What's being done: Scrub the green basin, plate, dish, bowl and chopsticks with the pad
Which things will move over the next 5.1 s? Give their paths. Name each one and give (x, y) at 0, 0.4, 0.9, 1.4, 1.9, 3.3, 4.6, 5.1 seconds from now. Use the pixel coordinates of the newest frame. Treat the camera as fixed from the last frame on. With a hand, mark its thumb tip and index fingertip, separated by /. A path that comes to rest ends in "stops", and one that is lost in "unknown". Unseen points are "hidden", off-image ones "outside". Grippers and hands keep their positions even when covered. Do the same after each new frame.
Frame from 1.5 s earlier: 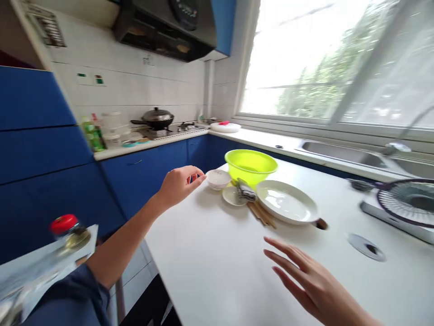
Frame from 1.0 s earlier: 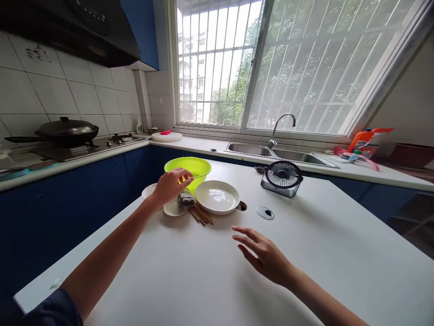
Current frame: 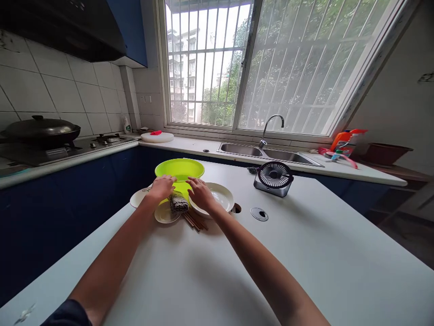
green plastic basin: (180, 174) (180, 174) (180, 168) (204, 162) (248, 186) (261, 207) (259, 212) (259, 212)
left hand: (174, 187)/(177, 182) (171, 183)/(174, 184) (175, 178)/(176, 179) (196, 176)/(199, 173) (207, 195)/(208, 195) (194, 205)/(198, 210) (179, 214)/(184, 200) (179, 198)/(187, 197)
right hand: (190, 190)/(185, 182) (190, 181)/(186, 181) (193, 175)/(190, 177) (218, 178)/(215, 177) (279, 214)/(272, 214) (292, 240)/(276, 235) (222, 256)/(211, 248) (221, 262)/(209, 256)

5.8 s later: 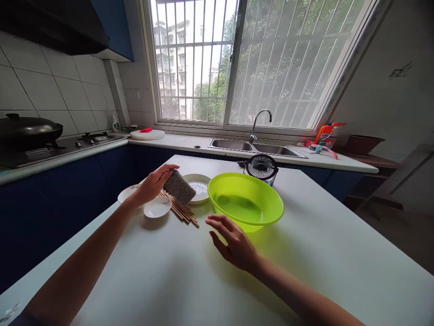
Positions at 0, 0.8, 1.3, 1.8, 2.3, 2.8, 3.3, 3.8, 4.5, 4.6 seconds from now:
gray scrubbing pad: (179, 187) (219, 204) (237, 194) (260, 187) (271, 184) (277, 183) (277, 184) (284, 193) (265, 207) (259, 210)
left hand: (173, 171)/(179, 169) (202, 188)/(206, 186) (227, 196)/(218, 186) (240, 199)/(234, 189) (233, 225)/(241, 226) (227, 230)/(239, 234) (229, 231)/(239, 236) (234, 243)/(241, 238) (227, 230)/(236, 233) (225, 227)/(234, 231)
right hand: (214, 233)/(205, 223) (228, 212)/(232, 189) (249, 192)/(247, 186) (266, 183)/(269, 179) (276, 176)/(276, 173) (281, 174)/(278, 171) (279, 175)/(273, 174) (286, 182)/(284, 181) (270, 207)/(263, 204) (269, 211)/(260, 209)

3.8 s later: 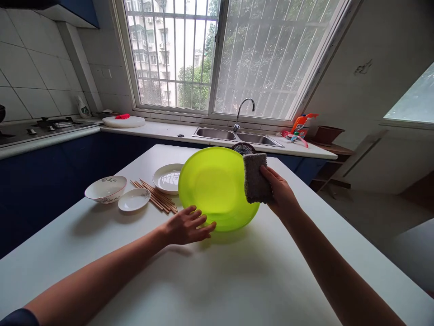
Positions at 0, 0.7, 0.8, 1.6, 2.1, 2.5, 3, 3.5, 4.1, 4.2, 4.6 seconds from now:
green plastic basin: (219, 188) (219, 189) (219, 188) (224, 185) (228, 186) (221, 187) (225, 187) (224, 188) (232, 187) (232, 187) (224, 187)
gray scrubbing pad: (256, 177) (239, 192) (233, 196) (228, 208) (230, 211) (228, 218) (226, 222) (223, 224) (228, 223) (228, 223) (223, 222)
left hand: (208, 229)/(214, 224) (200, 218)/(209, 220) (198, 215)/(207, 218) (204, 223)/(204, 205) (221, 225)/(218, 220) (205, 223)/(200, 216) (216, 231)/(210, 220) (211, 229)/(201, 220) (204, 214)/(205, 209) (207, 215)/(210, 212) (215, 222)/(202, 219)
right hand: (258, 166)/(257, 165) (243, 192)/(238, 189) (243, 195)/(235, 195) (236, 209)/(230, 214) (230, 209)/(233, 217) (217, 211)/(217, 219) (216, 211)/(212, 215) (218, 216)/(211, 217) (221, 214)/(216, 216) (221, 213)/(216, 217) (217, 216)/(216, 220)

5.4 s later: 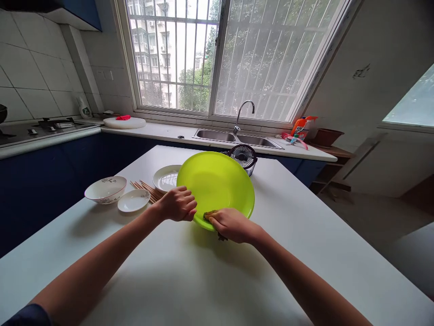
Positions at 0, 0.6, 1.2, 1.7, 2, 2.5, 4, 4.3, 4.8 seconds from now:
left hand: (197, 208)/(187, 210) (196, 208)/(201, 211) (209, 230)/(193, 217) (197, 218)/(190, 204) (211, 231)/(204, 213) (211, 231)/(196, 218) (204, 225)/(193, 214) (195, 220)/(192, 208) (212, 230)/(201, 222)
right hand: (208, 217)/(211, 227) (208, 214)/(215, 226) (209, 217)/(214, 227) (216, 216)/(223, 228) (217, 215)/(222, 226) (214, 217)/(219, 227) (218, 218)/(223, 228) (219, 217)/(224, 228) (216, 218)/(218, 225)

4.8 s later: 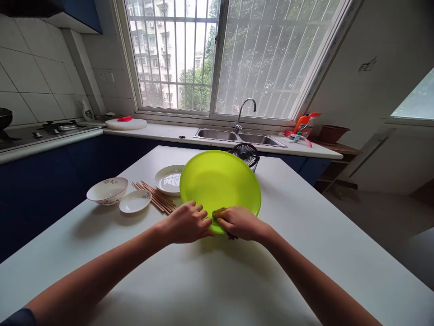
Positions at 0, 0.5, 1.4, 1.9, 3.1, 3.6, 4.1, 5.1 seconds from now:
left hand: (214, 233)/(203, 224) (210, 231)/(198, 222) (217, 233)/(212, 228) (212, 229)/(203, 222) (211, 229)/(201, 223) (200, 227)/(194, 218) (218, 238)/(208, 230) (211, 237)/(200, 220)

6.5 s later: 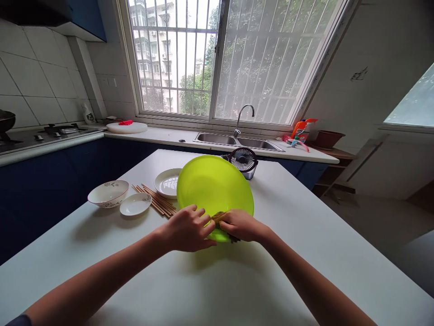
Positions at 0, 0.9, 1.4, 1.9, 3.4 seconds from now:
green plastic basin: (215, 196) (221, 194) (218, 194) (218, 194) (226, 200)
gray scrubbing pad: (220, 221) (219, 219) (218, 218) (217, 218) (231, 228)
left hand: (216, 242)/(208, 227) (203, 224)/(194, 216) (203, 232)/(196, 215) (208, 232)/(199, 227) (195, 218)/(194, 205)
right hand: (220, 223)/(224, 233) (220, 223)/(216, 227) (217, 222)/(213, 224) (216, 222)/(215, 227) (225, 228)/(244, 232)

